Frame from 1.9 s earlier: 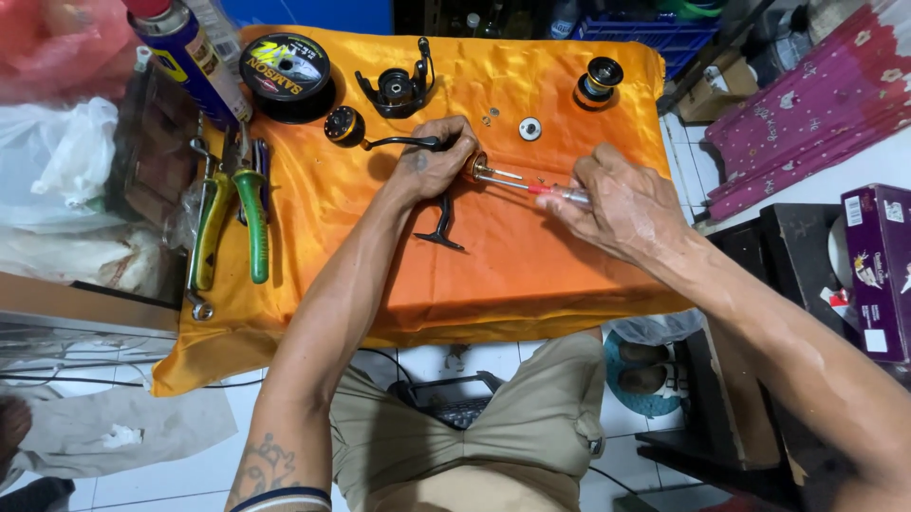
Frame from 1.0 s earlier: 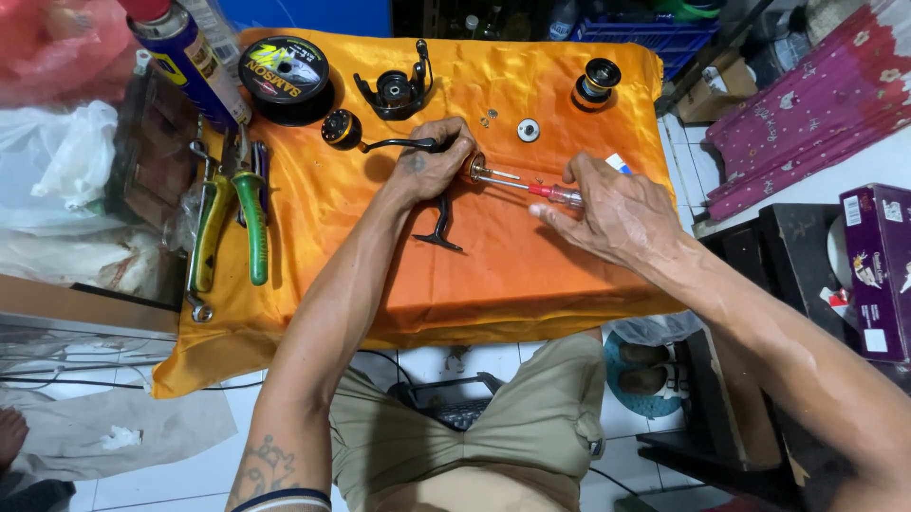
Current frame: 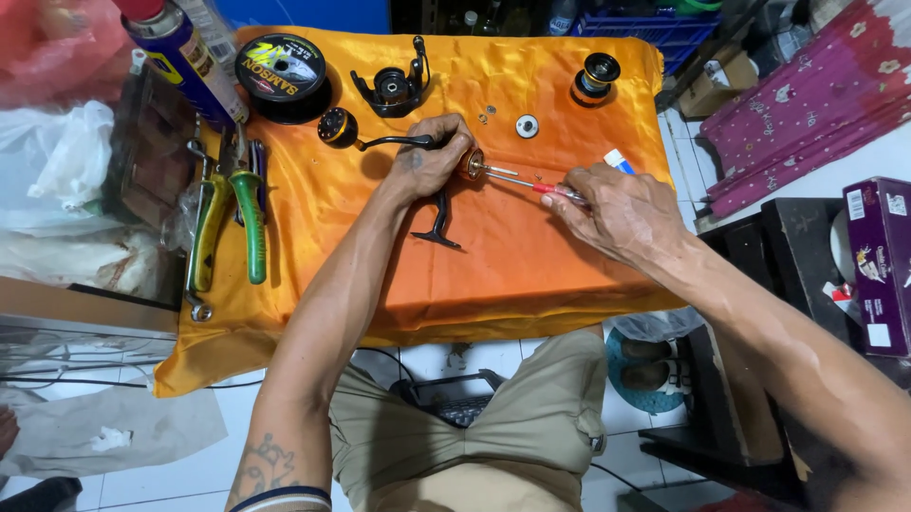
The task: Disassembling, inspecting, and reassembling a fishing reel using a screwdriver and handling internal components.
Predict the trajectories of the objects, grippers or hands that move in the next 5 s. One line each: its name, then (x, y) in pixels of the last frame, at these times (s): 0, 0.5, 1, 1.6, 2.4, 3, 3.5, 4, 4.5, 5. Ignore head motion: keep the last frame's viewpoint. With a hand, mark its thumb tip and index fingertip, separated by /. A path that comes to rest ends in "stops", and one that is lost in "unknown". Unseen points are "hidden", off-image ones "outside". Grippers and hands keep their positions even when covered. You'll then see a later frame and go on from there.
right hand: (550, 196)/(572, 196) (548, 189)/(567, 189) (546, 199)/(565, 192) (549, 191)/(566, 180) (548, 188)/(579, 188) (545, 193)/(571, 172) (548, 188)/(576, 182) (552, 185)/(580, 187) (554, 185)/(584, 183) (554, 199)/(578, 180)

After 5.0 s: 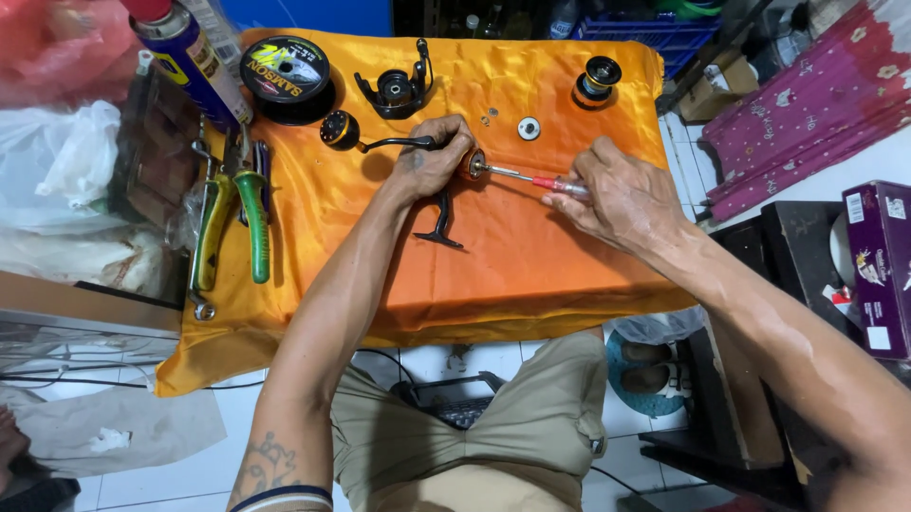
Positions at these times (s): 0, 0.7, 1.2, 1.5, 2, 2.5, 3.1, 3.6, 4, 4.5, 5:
red and clear handled screwdriver: (542, 182) (542, 180) (542, 179) (544, 180) (545, 184) (544, 181) (544, 193) (544, 191) (560, 152) (528, 113) (534, 92)
round silver bearing disc: (528, 127) (528, 127) (528, 127) (528, 127) (528, 127) (528, 127) (528, 127) (528, 127) (528, 127) (525, 124) (549, 95)
right hand: (555, 202)/(579, 184) (553, 192)/(581, 183) (558, 193)/(584, 186) (555, 202)/(576, 175) (555, 205)/(576, 176) (555, 198)/(580, 181) (553, 212)/(575, 201) (553, 213)/(567, 199) (569, 174)/(574, 156) (522, 134)/(530, 115) (537, 109)/(548, 91)

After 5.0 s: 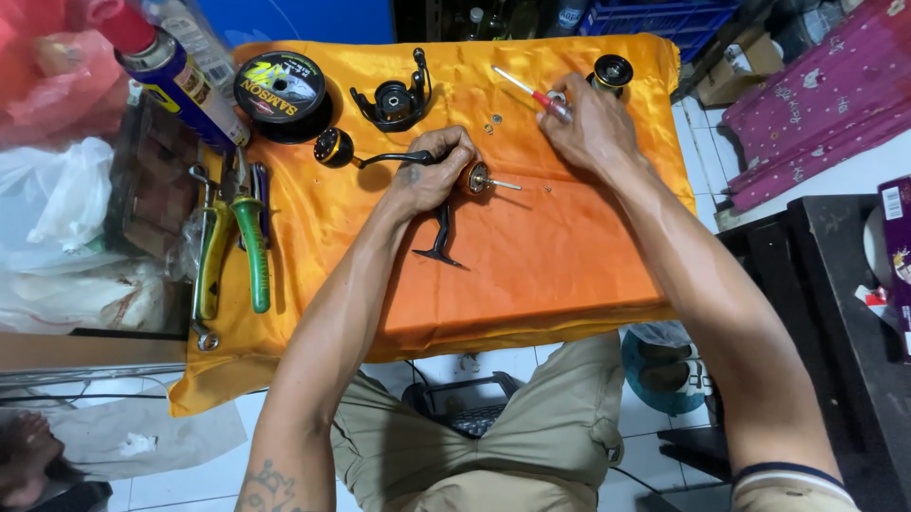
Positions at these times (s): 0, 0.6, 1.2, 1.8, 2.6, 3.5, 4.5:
black fishing reel body with crank handle: (453, 178) (441, 163) (439, 162) (443, 165) (445, 163) (451, 168) (457, 162)
red and clear handled screwdriver: (541, 98) (533, 165) (554, 145) (598, 162) (615, 176) stops
orange metal reel collar: (474, 178) (454, 155) (451, 154) (454, 160) (455, 160) (464, 163) (470, 152)
left hand: (470, 148)/(473, 164) (450, 127)/(458, 140) (451, 123)/(458, 138) (450, 130)/(459, 143) (454, 132)/(465, 141) (461, 138)/(476, 147) (460, 126)/(470, 137)
right hand: (545, 115)/(556, 94) (536, 192)/(544, 183) (552, 168)/(562, 148) (592, 185)/(603, 168) (476, 173)/(479, 159) (477, 188)/(494, 170) (472, 170)/(479, 165)

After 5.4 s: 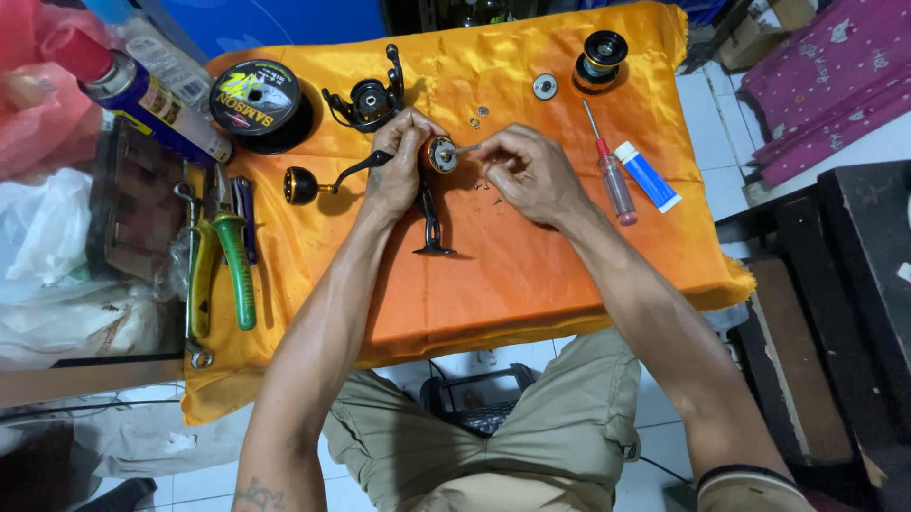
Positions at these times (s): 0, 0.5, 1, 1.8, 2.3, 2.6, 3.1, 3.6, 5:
black fishing reel body with crank handle: (428, 161) (439, 174) (440, 180) (433, 173) (410, 157) (434, 170) (445, 175) (446, 180) (448, 201)
flat silver retaining ring plate: (446, 155) (461, 172) (463, 181) (490, 180) (474, 211) hidden hidden hidden hidden
orange metal reel collar: (438, 155) (452, 172) (454, 178) (447, 171) (417, 148) (450, 169) (467, 175) (469, 182) (473, 205)
left hand: (427, 127)/(445, 136) (446, 137)/(465, 149) (451, 144)/(469, 157) (443, 136)/(462, 152) (388, 112)/(427, 126) (425, 130)/(462, 142) (439, 138)/(463, 154) (445, 145)/(468, 166) (463, 168)/(469, 190)
right hand: (489, 166)/(477, 156) (453, 198)/(455, 154) (461, 197)/(466, 171) (488, 205)/(497, 166) (482, 228)/(481, 199) (448, 209)/(455, 141) (451, 194)/(455, 153) (455, 198)/(455, 157) (447, 232)/(467, 188)

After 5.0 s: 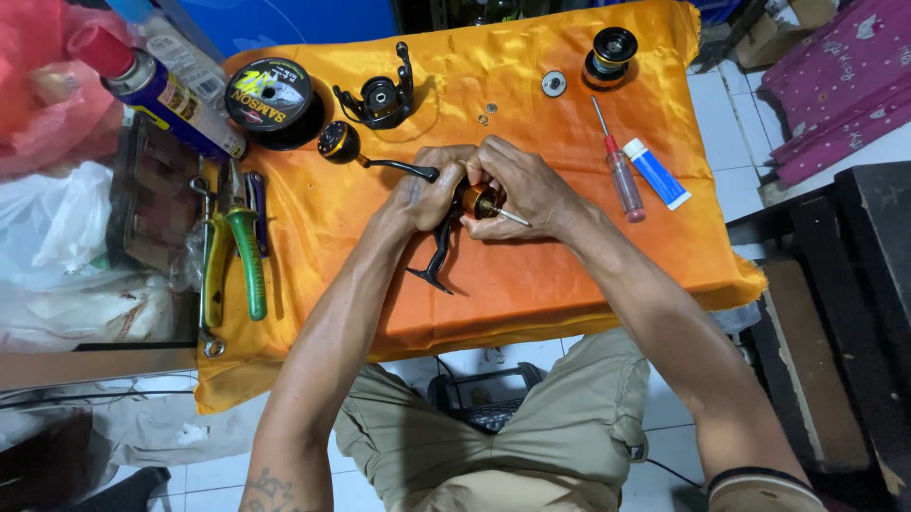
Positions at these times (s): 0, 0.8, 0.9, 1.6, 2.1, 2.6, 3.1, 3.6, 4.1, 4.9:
black fishing reel body with crank handle: (455, 196) (442, 161) (433, 155) (400, 141) (388, 109) (464, 80) (501, 49) (464, 73) (471, 67) (442, 111)
orange metal reel collar: (480, 201) (525, 152) (533, 135) (522, 137) (514, 138) stops
left hand: (470, 163)/(477, 185) (434, 131)/(460, 144) (416, 121)/(449, 137) (359, 103)/(414, 105) (322, 109)/(386, 83) (464, 122)/(445, 67) (405, 132)/(415, 82) (413, 97)/(434, 128) (428, 105)/(443, 113) (334, 71)/(385, 83)
right hand: (454, 227)/(474, 183) (503, 165)/(528, 129) (519, 142)/(537, 109) (458, 160)/(459, 119) (410, 203)/(386, 184) (480, 207)/(465, 206) (505, 214)/(491, 193) (469, 227)/(472, 192) (483, 203)/(481, 186) (478, 222)/(466, 233)

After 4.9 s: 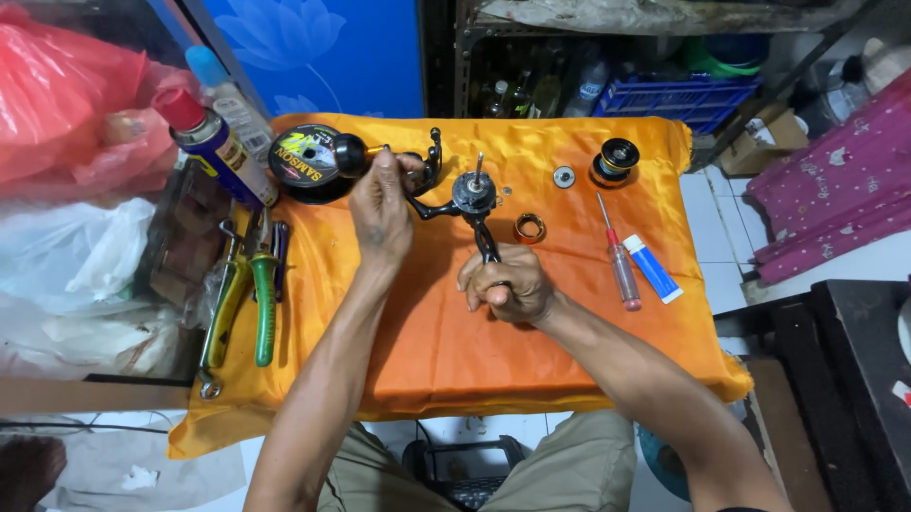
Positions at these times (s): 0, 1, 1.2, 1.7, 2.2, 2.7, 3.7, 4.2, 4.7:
black fishing reel body with crank handle: (474, 198) (468, 207) (465, 208) (459, 208) (435, 224) (431, 249) (473, 219) (466, 227) (449, 212)
left hand: (383, 153)/(424, 165) (430, 194)/(471, 162) (432, 192)/(464, 161) (419, 186)/(461, 163) (405, 187)/(462, 169) (422, 200)/(443, 231) (424, 176)/(496, 213) (453, 189)/(453, 181) (434, 180)/(441, 167)
right hand: (498, 301)/(481, 306) (569, 238)/(515, 272) (578, 206)/(525, 240) (576, 222)/(504, 204) (457, 262)/(466, 212) (450, 271)/(462, 225) (569, 185)/(538, 193) (545, 189)/(515, 188) (515, 211)/(500, 193)

